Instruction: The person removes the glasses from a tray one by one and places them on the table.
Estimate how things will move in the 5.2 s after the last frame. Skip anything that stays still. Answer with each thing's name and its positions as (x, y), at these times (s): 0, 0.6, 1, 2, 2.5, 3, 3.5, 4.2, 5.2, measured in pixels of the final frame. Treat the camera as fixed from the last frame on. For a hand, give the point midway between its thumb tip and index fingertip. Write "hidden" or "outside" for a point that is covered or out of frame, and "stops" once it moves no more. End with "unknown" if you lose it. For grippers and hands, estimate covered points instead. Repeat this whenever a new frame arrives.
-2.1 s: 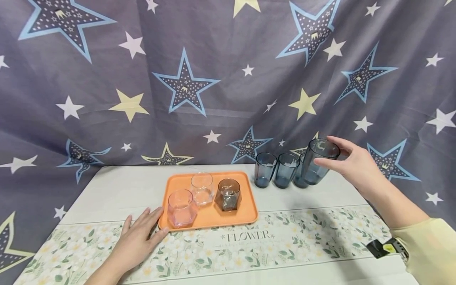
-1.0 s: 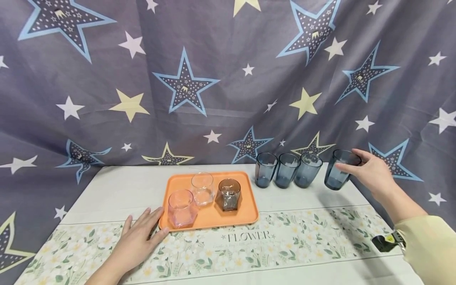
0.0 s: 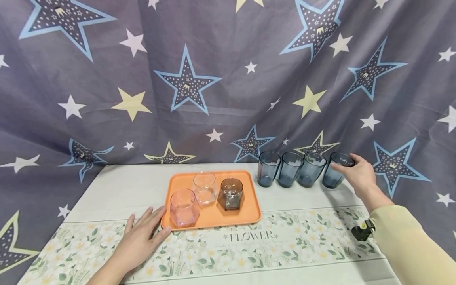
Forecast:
right hand: (336, 157) (333, 159) (332, 158) (324, 145) (296, 146) (267, 153) (246, 164) (228, 180) (225, 188)

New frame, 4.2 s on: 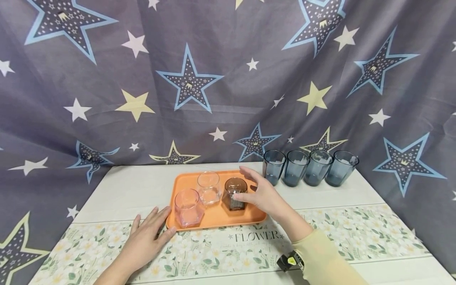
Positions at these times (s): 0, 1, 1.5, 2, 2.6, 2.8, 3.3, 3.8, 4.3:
smoky gray faceted glass: (235, 194) (235, 194) (236, 193) (243, 189) (264, 186) (270, 188) (275, 190) stops
right hand: (232, 179) (228, 187) (229, 186) (237, 183) (259, 179) (265, 180) (272, 182) stops

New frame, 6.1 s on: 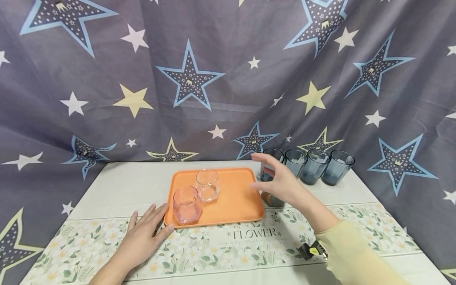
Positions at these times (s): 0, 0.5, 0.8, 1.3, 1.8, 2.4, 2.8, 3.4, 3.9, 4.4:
clear faceted glass: (207, 185) (207, 185) (207, 185) (207, 185) (207, 185) (208, 186) (208, 186) (212, 186) (221, 179) (238, 175)
right hand: (245, 169) (215, 174) (208, 174) (203, 177) (201, 177) (200, 178) (199, 180) (204, 178) (212, 174) (229, 170)

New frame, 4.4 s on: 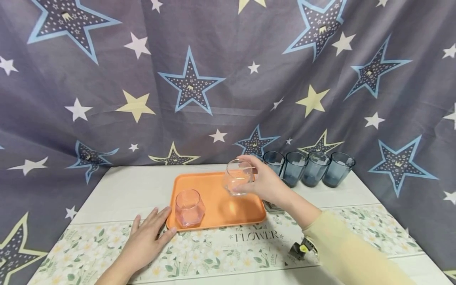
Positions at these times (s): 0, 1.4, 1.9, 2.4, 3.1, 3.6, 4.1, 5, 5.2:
clear faceted glass: (239, 177) (309, 175) (314, 181) (311, 188) (306, 192) (306, 192) (305, 193) stops
right hand: (230, 173) (302, 167) (307, 175) (305, 182) (300, 184) (299, 185) (298, 185) (285, 167) (270, 167)

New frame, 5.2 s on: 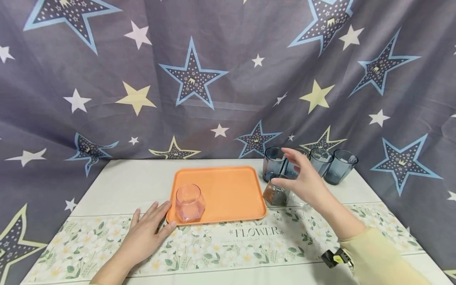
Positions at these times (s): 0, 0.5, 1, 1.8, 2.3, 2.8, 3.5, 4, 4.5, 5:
pink faceted glass: (190, 203) (190, 203) (190, 203) (190, 203) (190, 204) (190, 203) (201, 192) (221, 184) (244, 178) (274, 172)
right hand: (272, 164) (233, 172) (200, 185) (182, 194) (181, 198) (181, 199) (193, 187) (212, 180) (235, 174) (267, 167)

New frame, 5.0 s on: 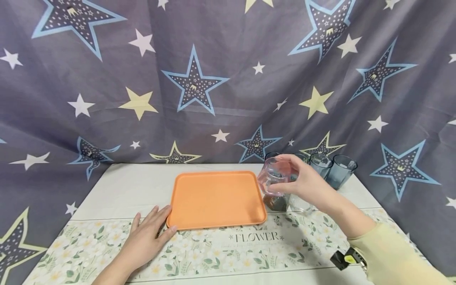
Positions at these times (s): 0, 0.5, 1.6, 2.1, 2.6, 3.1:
pink faceted glass: (274, 177) (305, 174) (345, 187) (338, 194) (335, 195) (333, 195)
right hand: (267, 172) (299, 166) (336, 178) (330, 187) (327, 187) (326, 188)

